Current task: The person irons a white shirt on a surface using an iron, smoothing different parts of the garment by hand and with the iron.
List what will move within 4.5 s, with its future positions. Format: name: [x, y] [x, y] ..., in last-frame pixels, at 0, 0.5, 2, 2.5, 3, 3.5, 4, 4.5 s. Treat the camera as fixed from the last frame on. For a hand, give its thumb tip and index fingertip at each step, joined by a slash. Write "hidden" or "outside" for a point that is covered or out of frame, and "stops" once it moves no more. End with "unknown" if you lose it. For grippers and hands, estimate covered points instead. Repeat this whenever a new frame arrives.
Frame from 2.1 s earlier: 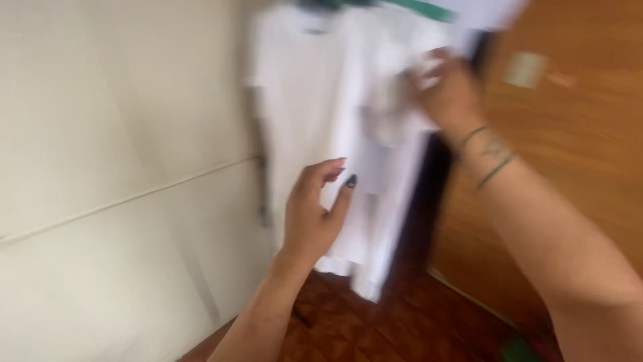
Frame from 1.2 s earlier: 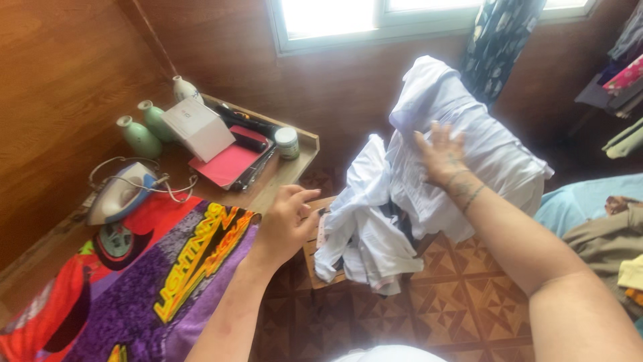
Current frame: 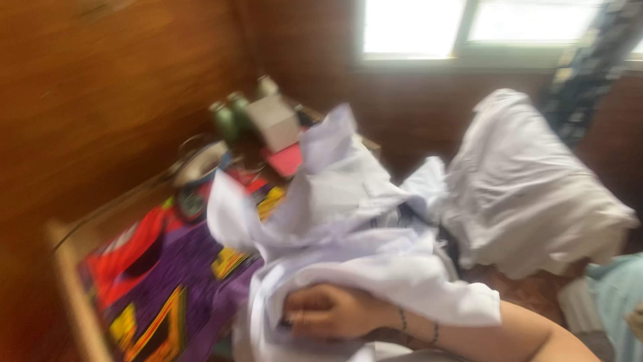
white short-sleeved collared shirt: [342, 236] [220, 237] [234, 197] [236, 198] [251, 234] [264, 224] [271, 215] [263, 211]
black plastic hanger: [394, 216] [251, 186] [219, 159] [252, 144] [236, 86] [353, 125] [341, 128] [341, 128]
left hand: [326, 205]/[358, 215] [215, 213]/[235, 215] [145, 161]/[143, 172] [164, 174]/[173, 174] [247, 194]/[253, 203] [234, 173]/[240, 175] [224, 169]/[228, 169] [223, 168]/[229, 169]
right hand: [295, 323]/[295, 330] [280, 187]/[286, 183] [250, 164]/[244, 161] [267, 147]/[265, 151] [252, 110]/[251, 118] [361, 125]/[357, 128] [304, 139]/[309, 137] [255, 177]/[255, 184]

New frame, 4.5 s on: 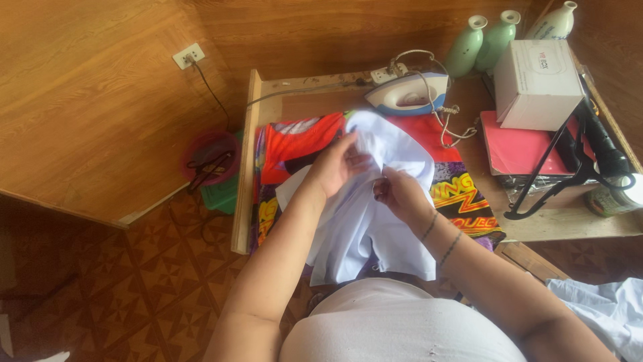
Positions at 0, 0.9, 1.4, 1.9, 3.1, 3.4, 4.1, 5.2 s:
white short-sleeved collared shirt: [367, 206] [346, 204] [346, 201] [345, 200] [370, 191] [363, 193] [339, 228] [370, 236]
left hand: [354, 140]/[361, 141] [344, 159]/[350, 162] [343, 160]/[337, 160] [344, 156]/[349, 154] [430, 254]/[441, 249] [367, 162]/[379, 168] [324, 204]/[311, 186] [378, 184]/[394, 194]
right hand: [385, 168]/[379, 175] [365, 160]/[358, 164] [366, 149]/[360, 157] [367, 155]/[359, 160] [347, 134]/[342, 133] [351, 127]/[349, 127] [383, 211]/[390, 196] [328, 201]/[328, 189]

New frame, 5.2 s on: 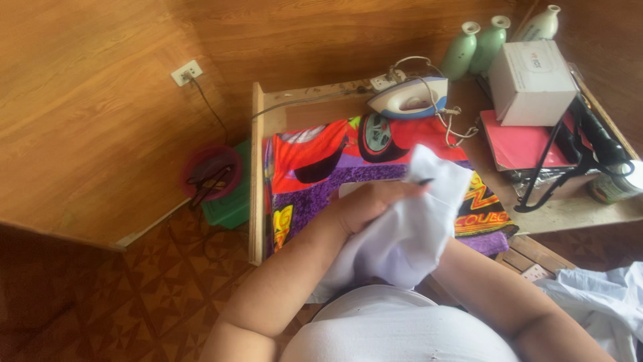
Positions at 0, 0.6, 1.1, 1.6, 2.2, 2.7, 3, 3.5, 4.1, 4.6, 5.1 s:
white short-sleeved collared shirt: [402, 231] [349, 162] [313, 158] [254, 94] [315, 234] [303, 209] [300, 185] [292, 237] [280, 268] [347, 275] [383, 287]
left hand: [408, 178]/[422, 188] [292, 113]/[312, 118] outside outside [170, 166]/[131, 156] [273, 142]/[286, 141] [245, 103]/[270, 99] [171, 185]/[198, 168] [192, 185]/[200, 195] [248, 245]/[238, 241] [299, 240]/[293, 243]
right hand: [357, 199]/[353, 187] [467, 15]/[469, 3] [359, 157]/[389, 91] [353, 141]/[349, 131] [407, 24]/[396, 17] [336, 179]/[328, 166] [340, 206]/[335, 205] [468, 216]/[424, 230] [391, 272]/[386, 284] [498, 251]/[489, 249] [477, 234]/[489, 230]

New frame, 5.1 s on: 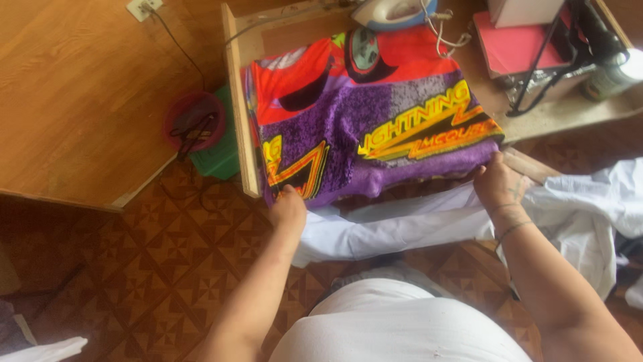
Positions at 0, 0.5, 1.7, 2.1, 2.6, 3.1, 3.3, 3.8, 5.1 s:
white short-sleeved collared shirt: [387, 229] [394, 214] [385, 136] [374, 136] [365, 146] [374, 141] [380, 146] [366, 124] [333, 149]
blue and white iron: [395, 12] [395, 12] [395, 12] [395, 12] [395, 12] [395, 12] [395, 12] [395, 12] [282, 90]
red and purple Lightning McQueen towel: [367, 116] [367, 129] [357, 74] stops
left hand: [296, 192]/[290, 196] [306, 201]/[306, 202] [275, 68]/[274, 55] [289, 117]/[270, 113] [276, 139]/[267, 145] [334, 164]/[338, 145] [323, 164]/[334, 151] [292, 107]/[281, 102] [262, 145]/[257, 150]
right hand: [481, 165]/[493, 161] [482, 168]/[486, 161] [510, 54]/[507, 65] [446, 90]/[459, 74] [458, 104]/[468, 111] [460, 135]/[470, 156] [469, 134]/[472, 154] [389, 61]/[384, 48] [273, 94]/[290, 85]

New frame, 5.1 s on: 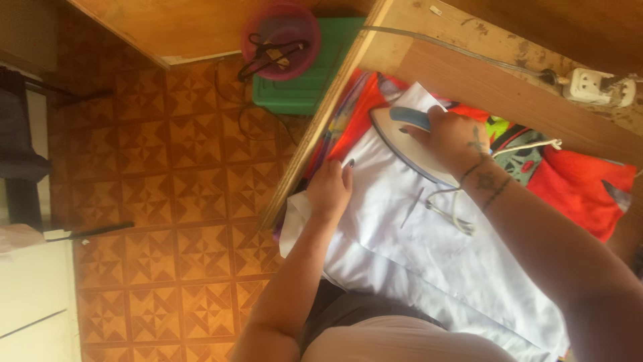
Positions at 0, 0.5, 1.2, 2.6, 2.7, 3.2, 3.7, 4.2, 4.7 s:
white short-sleeved collared shirt: [422, 236] [424, 238] [428, 241] [454, 236] [454, 236] [431, 244] [431, 234] [432, 224] [437, 228]
blue and white iron: [422, 143] [418, 130] [450, 139] [634, 161] [626, 162] [463, 189] [413, 190] [449, 210] [465, 210]
left hand: [348, 167]/[338, 168] [344, 167]/[335, 165] [348, 171]/[338, 170] [447, 166]/[438, 131] [452, 177]/[452, 143] [347, 183]/[327, 175] [336, 187]/[324, 185] [327, 188]/[319, 187] [324, 191]/[311, 191]
right hand: [406, 133]/[434, 130] [405, 125]/[432, 118] [442, 131]/[469, 119] outside [630, 147]/outside [457, 179]/[474, 168] [400, 188]/[422, 177] [441, 212]/[462, 201] [454, 210]/[475, 201]

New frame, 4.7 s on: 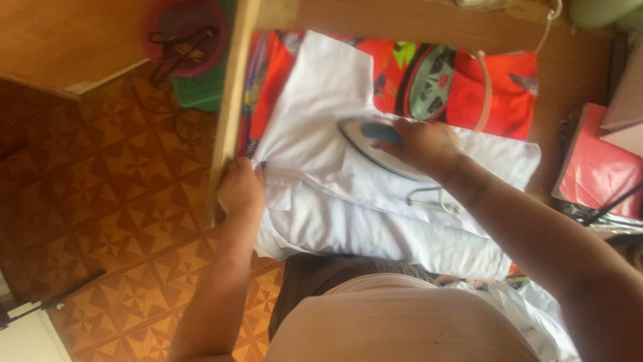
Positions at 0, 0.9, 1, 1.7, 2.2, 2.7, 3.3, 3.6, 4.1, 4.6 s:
white short-sleeved collared shirt: [382, 176] [406, 196] stops
blue and white iron: [392, 146] [505, 104] [498, 102] [477, 96] [479, 95] [482, 95] [475, 101] [470, 108] [468, 114] [466, 116]
left hand: [260, 165]/[247, 169] [483, 154]/[499, 115] [494, 138]/[505, 92] [475, 118]/[476, 83] [475, 113]/[484, 75] [483, 115]/[479, 85] [456, 139]/[445, 104] [398, 138]/[392, 123] [463, 137]/[470, 123] [455, 139]/[467, 106]
right hand: [382, 149]/[402, 137] [525, 79]/[518, 92] [514, 74]/[510, 87] [479, 71]/[488, 87] [486, 60]/[486, 78] [484, 60]/[486, 81] [480, 66]/[482, 84] [473, 75]/[476, 92] [469, 83]/[471, 98] [467, 86]/[469, 99]

